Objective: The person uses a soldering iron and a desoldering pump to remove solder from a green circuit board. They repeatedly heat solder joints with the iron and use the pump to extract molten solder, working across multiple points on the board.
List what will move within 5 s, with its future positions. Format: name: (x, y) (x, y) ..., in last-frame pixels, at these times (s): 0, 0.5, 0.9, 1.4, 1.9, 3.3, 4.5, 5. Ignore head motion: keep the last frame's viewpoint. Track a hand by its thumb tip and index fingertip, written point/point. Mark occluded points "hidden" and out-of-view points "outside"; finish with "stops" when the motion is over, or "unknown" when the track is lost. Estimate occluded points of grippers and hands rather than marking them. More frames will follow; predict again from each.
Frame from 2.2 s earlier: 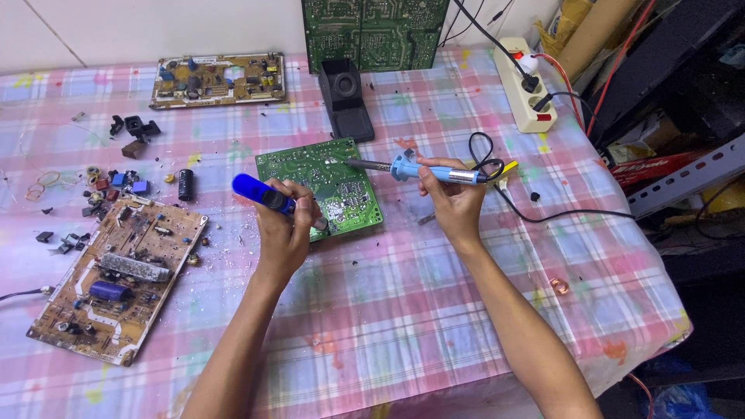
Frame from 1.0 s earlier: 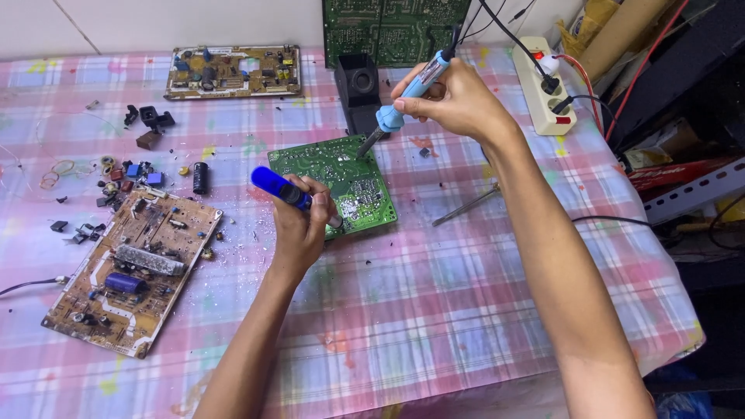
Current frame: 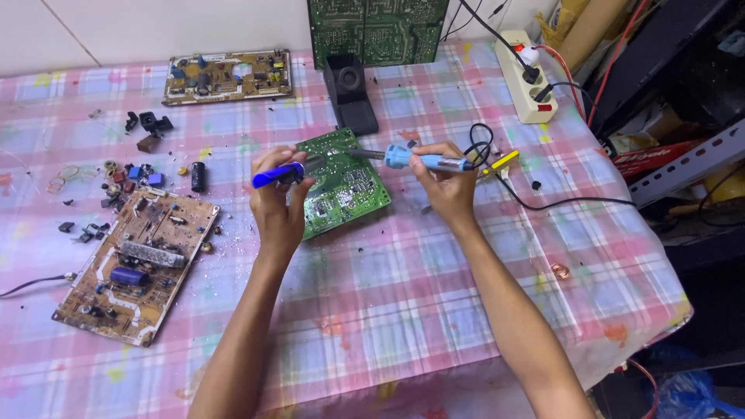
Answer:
light blue soldering iron: (410, 159) (414, 159) (416, 158) (407, 167) (418, 156) (458, 142) stops
blue and silver desoldering pump: (291, 172) (308, 168) (305, 171) (302, 170) (296, 165) (238, 135) (203, 155) (246, 139)
left hand: (312, 176)/(288, 157) (326, 173)/(313, 157) (322, 173)/(308, 161) (319, 172)/(305, 161) (313, 166)/(296, 153) (214, 128)/(215, 125) (182, 136)/(170, 145) (258, 127)/(229, 106)
right hand: (410, 156)/(413, 155) (414, 152)/(417, 155) (422, 151)/(424, 154) (408, 158)/(410, 162) (428, 146)/(429, 151) (471, 134)/(473, 137) stops

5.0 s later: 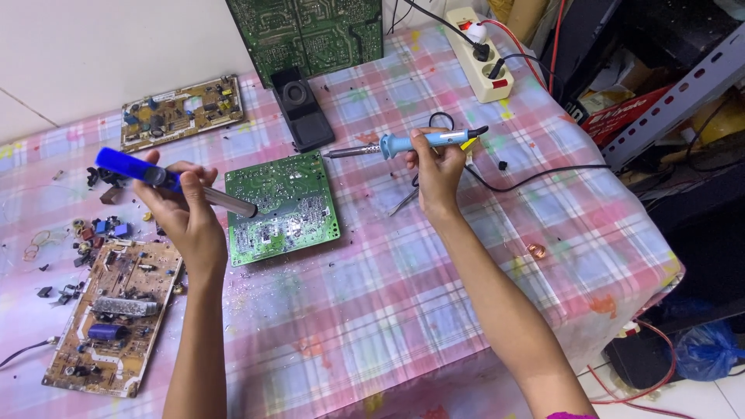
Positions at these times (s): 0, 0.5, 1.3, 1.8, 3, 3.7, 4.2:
light blue soldering iron: (403, 143) (402, 144) (400, 145) (387, 153) (364, 147) (316, 110) (319, 117)
blue and silver desoldering pump: (177, 184) (181, 180) (154, 196) (240, 170) (250, 205) (239, 205) (236, 205)
left hand: (184, 170)/(153, 155) (183, 169)/(170, 163) (132, 181)/(121, 193) (259, 166)/(238, 160) (270, 204)/(251, 194) (261, 206)/(243, 198) (257, 205)/(239, 197)
right hand: (415, 131)/(416, 134) (416, 132)/(415, 133) (414, 132)/(414, 134) (394, 141)/(397, 142) (363, 133)/(370, 138) (307, 94)/(318, 101) (314, 114)/(317, 107)

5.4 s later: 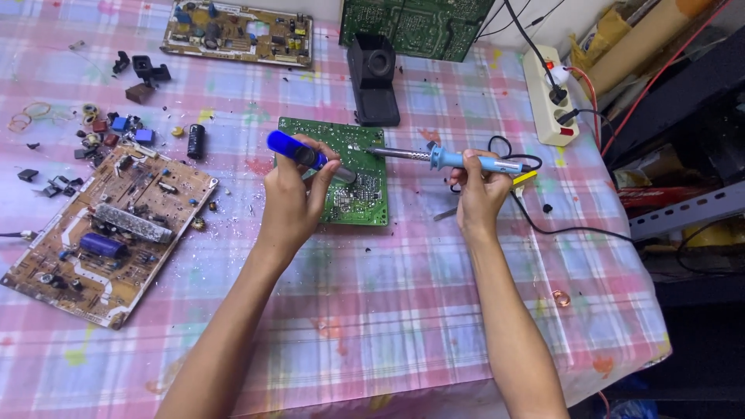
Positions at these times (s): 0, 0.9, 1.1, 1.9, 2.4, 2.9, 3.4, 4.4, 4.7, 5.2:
light blue soldering iron: (448, 159) (452, 158) (452, 159) (449, 157) (425, 94) (422, 81) (418, 78) (415, 87) stops
left hand: (335, 163)/(315, 148) (337, 162)/(318, 149) (335, 163)/(317, 149) (333, 162)/(315, 148) (325, 161)/(307, 148) (318, 156)/(306, 147) (313, 154)/(296, 142) stops
right hand: (466, 151)/(466, 155) (470, 151)/(472, 153) (470, 152)/(472, 154) (468, 145)/(468, 152) (423, 91)/(424, 79) (412, 75)/(421, 75) (412, 78)/(414, 68) (411, 94)/(411, 77) stops

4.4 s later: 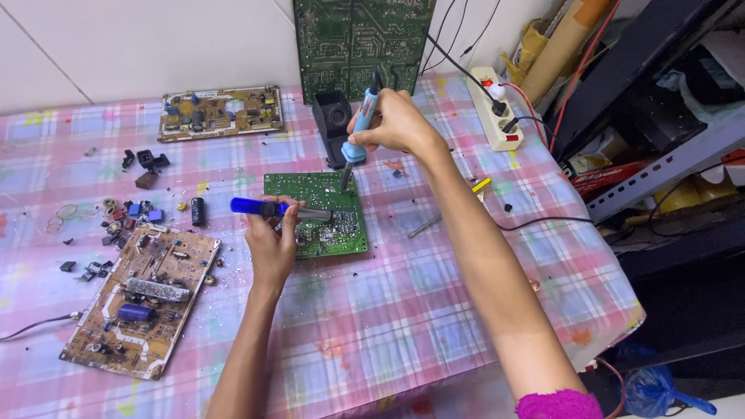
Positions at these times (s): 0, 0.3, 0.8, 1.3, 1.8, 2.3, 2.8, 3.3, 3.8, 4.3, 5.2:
light blue soldering iron: (359, 139) (357, 139) (358, 140) (359, 138) (357, 149) (360, 148) (358, 146) (360, 146) (412, 176) (430, 171) (436, 179)
blue and silver desoldering pump: (281, 211) (281, 209) (280, 209) (280, 210) (272, 210) (274, 210) (280, 212) (280, 211) (290, 210) (289, 226) (254, 215)
small green circuit board: (314, 214) (314, 214) (314, 214) (314, 214) (314, 214) (314, 214) (314, 214) (314, 214) (314, 214) (314, 214) (336, 216)
left hand: (292, 206)/(276, 199) (292, 206)/(277, 199) (292, 205)/(277, 198) (289, 205)/(275, 199) (287, 208)/(274, 202) (287, 207)/(276, 201) (291, 209)/(275, 202) (295, 206)/(280, 200) (304, 210)/(289, 202) (312, 218)/(299, 213) (271, 209)/(253, 204)
right hand: (356, 145)/(354, 132) (356, 145)/(353, 133) (358, 145)/(352, 134) (356, 140)/(352, 128) (355, 151)/(355, 146) (354, 152)/(354, 144) (354, 152)/(350, 139) (357, 144)/(356, 135) (418, 173)/(421, 167) (439, 166)/(440, 164) (444, 168)/(442, 170)

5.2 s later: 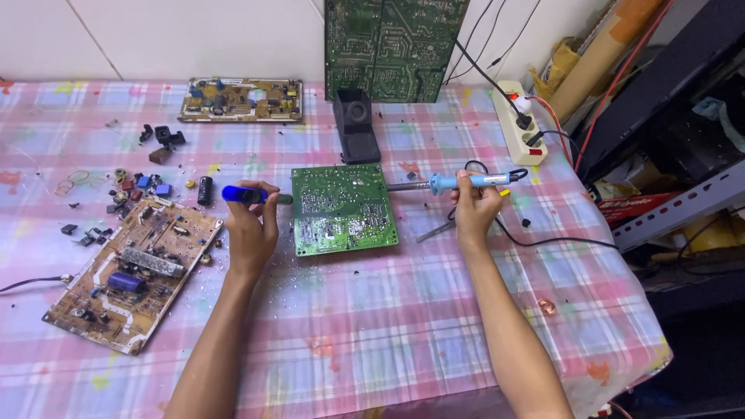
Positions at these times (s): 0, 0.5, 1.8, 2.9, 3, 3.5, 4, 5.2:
light blue soldering iron: (452, 182) (454, 180) (434, 186) (450, 181) (450, 181) (469, 177) (466, 179) (423, 187)
blue and silver desoldering pump: (258, 196) (263, 197) (264, 195) (329, 223) (324, 219) (240, 194) (257, 197) (292, 196)
small green circuit board: (343, 209) (342, 209) (345, 207) (344, 184) (340, 180) (341, 181) (350, 192) (349, 194)
left hand: (277, 192)/(259, 184) (283, 197)/(267, 188) (284, 194)/(270, 185) (347, 226)/(335, 215) (341, 222)/(329, 211) (254, 187)/(238, 183) (270, 191)/(254, 183) (310, 206)/(301, 195)
right hand: (461, 170)/(458, 173) (468, 169)/(465, 170) (449, 175)/(445, 176) (464, 172)/(460, 174) (465, 172)/(461, 173) (482, 170)/(478, 171) (477, 168)/(472, 171) (429, 185)/(431, 180)

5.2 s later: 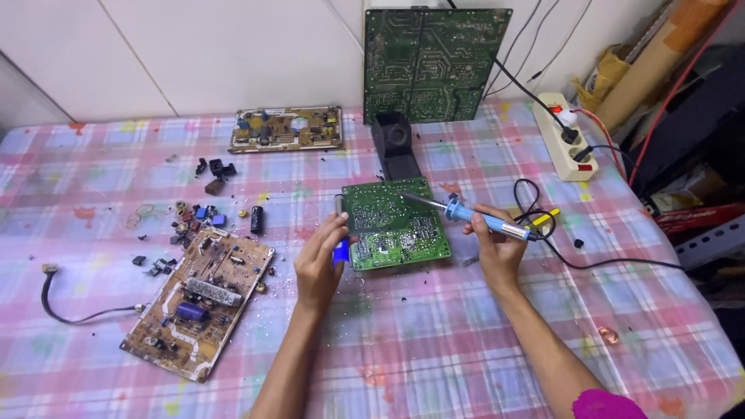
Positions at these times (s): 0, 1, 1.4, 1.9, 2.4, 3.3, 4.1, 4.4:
blue and silver desoldering pump: (341, 230) (364, 242) (359, 239) (357, 239) (361, 239) (363, 240) (356, 238) (350, 237)
left hand: (358, 238)/(350, 229) (377, 247)/(366, 239) (374, 243)/(359, 237) (373, 243)/(357, 237) (374, 245)/(361, 238) (376, 245)/(362, 239) (370, 243)/(355, 238) (364, 238)/(349, 235)
right hand: (475, 213)/(476, 207) (476, 210)/(476, 206) (460, 223)/(462, 217) (471, 223)/(467, 220) (474, 220)/(470, 217) (481, 211)/(477, 211) stops

